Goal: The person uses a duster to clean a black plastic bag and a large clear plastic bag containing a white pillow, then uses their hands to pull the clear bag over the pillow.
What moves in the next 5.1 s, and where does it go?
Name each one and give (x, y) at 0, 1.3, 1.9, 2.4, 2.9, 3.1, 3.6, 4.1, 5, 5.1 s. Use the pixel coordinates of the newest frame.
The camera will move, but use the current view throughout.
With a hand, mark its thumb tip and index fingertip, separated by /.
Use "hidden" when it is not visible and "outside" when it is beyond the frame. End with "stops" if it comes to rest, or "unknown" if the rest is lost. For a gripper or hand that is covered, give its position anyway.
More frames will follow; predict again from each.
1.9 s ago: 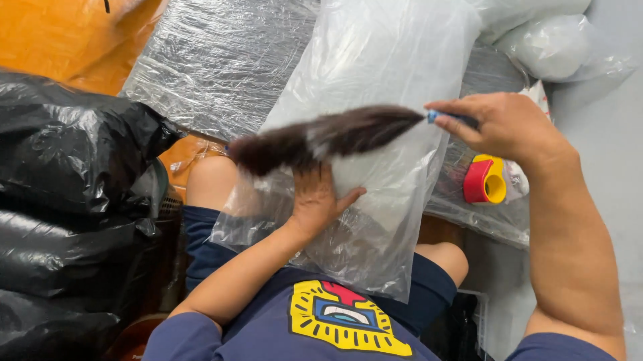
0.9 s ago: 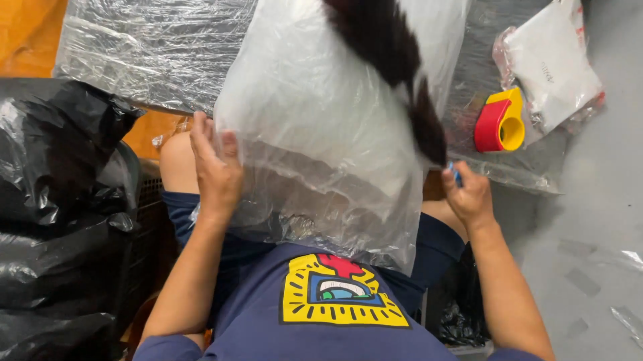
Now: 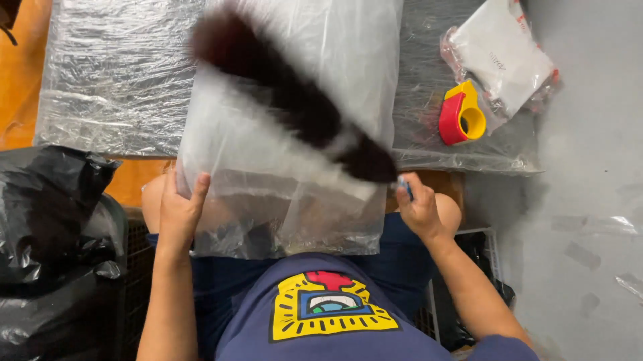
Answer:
brown feather duster with blue handle: (309, 112) (283, 9) (279, 98) (309, 197) (396, 55) (387, 52) (398, 31) (335, 63) (431, 22) (355, 56)
clear plastic bag containing white pillow: (286, 135) (298, 107) (295, 127) (295, 102) (288, 89) (280, 81) (279, 51) (296, 88) (309, 88) (305, 99)
left hand: (210, 171)/(186, 159) (244, 169)/(188, 153) (240, 182)/(227, 165) (230, 175)/(233, 183) (246, 153)/(228, 149) (238, 136)/(228, 126) (317, 115)/(337, 76) (374, 169)/(377, 132) (253, 144)/(214, 128) (249, 144)/(219, 129)
right hand: (401, 190)/(398, 189) (374, 27)/(370, 12) (400, 143)/(385, 118) (394, 220)/(387, 209) (350, 159)/(377, 160) (333, 149)/(352, 153) (380, 107)/(373, 123) (382, 148)/(378, 117) (441, 72)/(448, 60) (405, 122)/(403, 104)

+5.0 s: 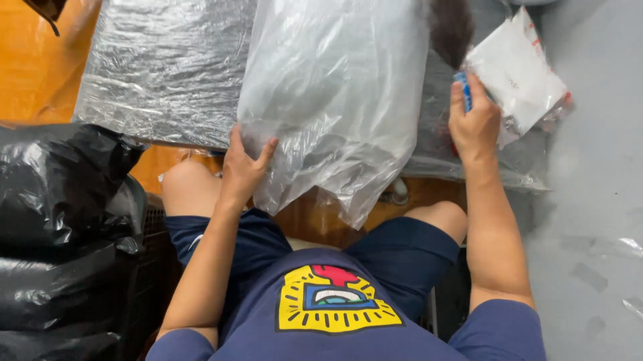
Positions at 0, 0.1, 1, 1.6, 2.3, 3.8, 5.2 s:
brown feather duster with blue handle: (452, 35) (380, 62) (472, 106) (537, 111) stops
clear plastic bag containing white pillow: (332, 90) (327, 100) (324, 117) (325, 116) (333, 112) (342, 95) (341, 109)
left hand: (276, 137)/(239, 121) (272, 137)/(245, 122) (242, 138)/(239, 140) (252, 162)/(254, 157) (266, 151)/(264, 153) (394, 163)/(408, 134) (401, 202)/(403, 178)
right hand: (459, 83)/(466, 73) (421, 127)/(420, 111) (503, 171)/(500, 188) (444, 156)/(464, 150) (346, 210)/(377, 172) (400, 158)/(392, 139) (382, 170)/(407, 154)

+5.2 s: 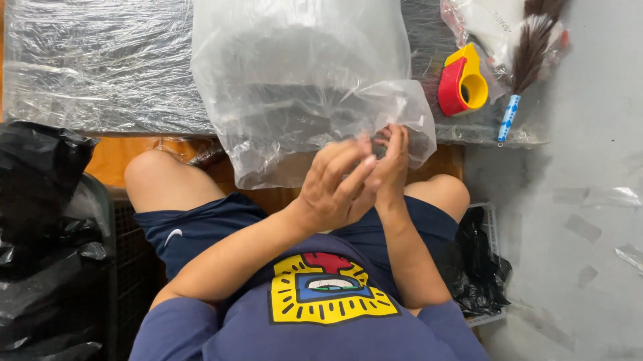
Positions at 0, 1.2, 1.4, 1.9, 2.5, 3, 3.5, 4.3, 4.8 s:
grey vacuum hose: (208, 155) (208, 155) (389, 172) (372, 178) (391, 192) (387, 196) (384, 208) stops
left hand: (379, 182)/(377, 158) (366, 133)/(339, 123) (375, 130)/(360, 129) (360, 123)/(358, 128) (351, 126)/(356, 135) (351, 127)/(355, 136) (349, 129)/(354, 139) (359, 134)/(359, 137) (363, 117)/(361, 113)
right hand: (362, 143)/(388, 124) (379, 188)/(381, 186) (373, 165)/(390, 161) (357, 176)/(368, 160) (383, 186)/(399, 155) (382, 166)/(405, 132) (382, 155)/(402, 117) (382, 146)/(397, 118) (382, 144)/(397, 117)

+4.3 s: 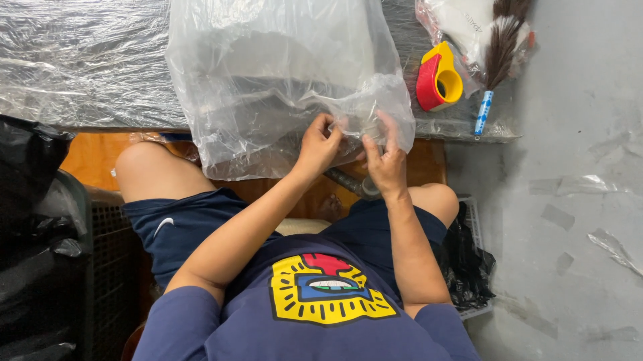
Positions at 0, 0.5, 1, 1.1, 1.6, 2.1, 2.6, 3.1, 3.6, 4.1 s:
left hand: (342, 124)/(343, 127) (345, 106)/(344, 104) (343, 105)/(341, 108) (340, 104)/(340, 106) (357, 117)/(355, 111) (351, 103)/(351, 98) (348, 108)/(346, 98) (355, 113)/(352, 104) (366, 108)/(355, 108) (364, 108)/(363, 111)
right hand: (365, 133)/(378, 106) (364, 130)/(378, 105) (365, 133)/(378, 102) (366, 134)/(378, 103) (368, 135)/(381, 107) (370, 130)/(390, 96) (369, 132)/(380, 102) (371, 134)/(381, 112) stops

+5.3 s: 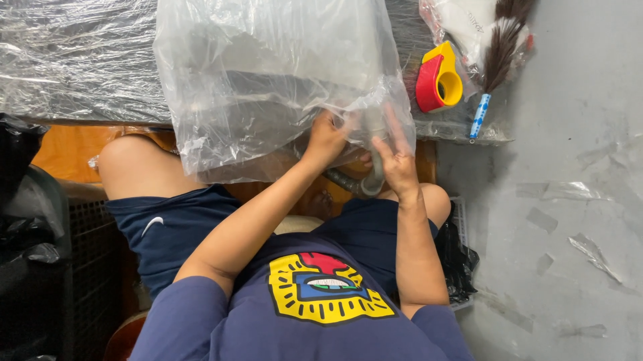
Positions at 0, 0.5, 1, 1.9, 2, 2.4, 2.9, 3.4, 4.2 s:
clear plastic bag containing white pillow: (278, 75) (278, 75) (279, 73) (277, 62) (278, 59) (278, 54) (280, 48) stops
grey vacuum hose: (370, 183) (366, 185) (365, 182) (359, 173) (359, 171) (355, 169) (351, 159) (343, 168) (361, 154)
left hand: (361, 112)/(357, 108) (360, 123)/(351, 121) (352, 115)/(349, 116) (355, 117)/(345, 126) (350, 120)/(342, 129) (357, 98)/(333, 107) (360, 96)/(347, 98) (360, 106)/(342, 118) (363, 110)/(347, 119)
right hand: (374, 134)/(388, 99) (370, 133)/(383, 109) (368, 128)/(380, 114) (355, 112)/(373, 100) (352, 110)/(375, 96) (357, 108)/(372, 109) (354, 129)/(367, 103) (351, 129)/(369, 109) (362, 164)/(373, 158)

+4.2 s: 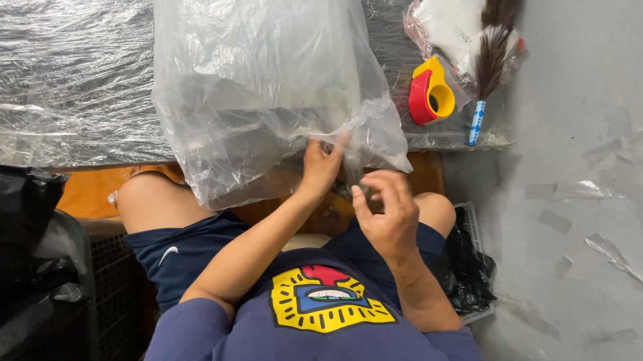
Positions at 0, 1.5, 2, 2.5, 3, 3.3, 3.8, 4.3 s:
clear plastic bag containing white pillow: (269, 85) (257, 89) (255, 95) (257, 96) (262, 93) (262, 86) stops
grey vacuum hose: (354, 175) (348, 186) (350, 190) (345, 191) (344, 186) (344, 190) (341, 195) (338, 197)
left hand: (351, 134)/(339, 143) (350, 152)/(338, 138) (271, 139)/(273, 146) (269, 180)/(264, 186) (199, 150)/(102, 126) (250, 126)/(168, 122) (249, 131)/(235, 146) (277, 148)/(258, 152)
right hand: (353, 188)/(362, 181) (325, 123)/(325, 123) (319, 126)/(321, 115) (317, 116)/(316, 121) (312, 137)/(317, 122) (309, 137)/(315, 122) (293, 144)/(303, 119) (301, 145)/(312, 126)

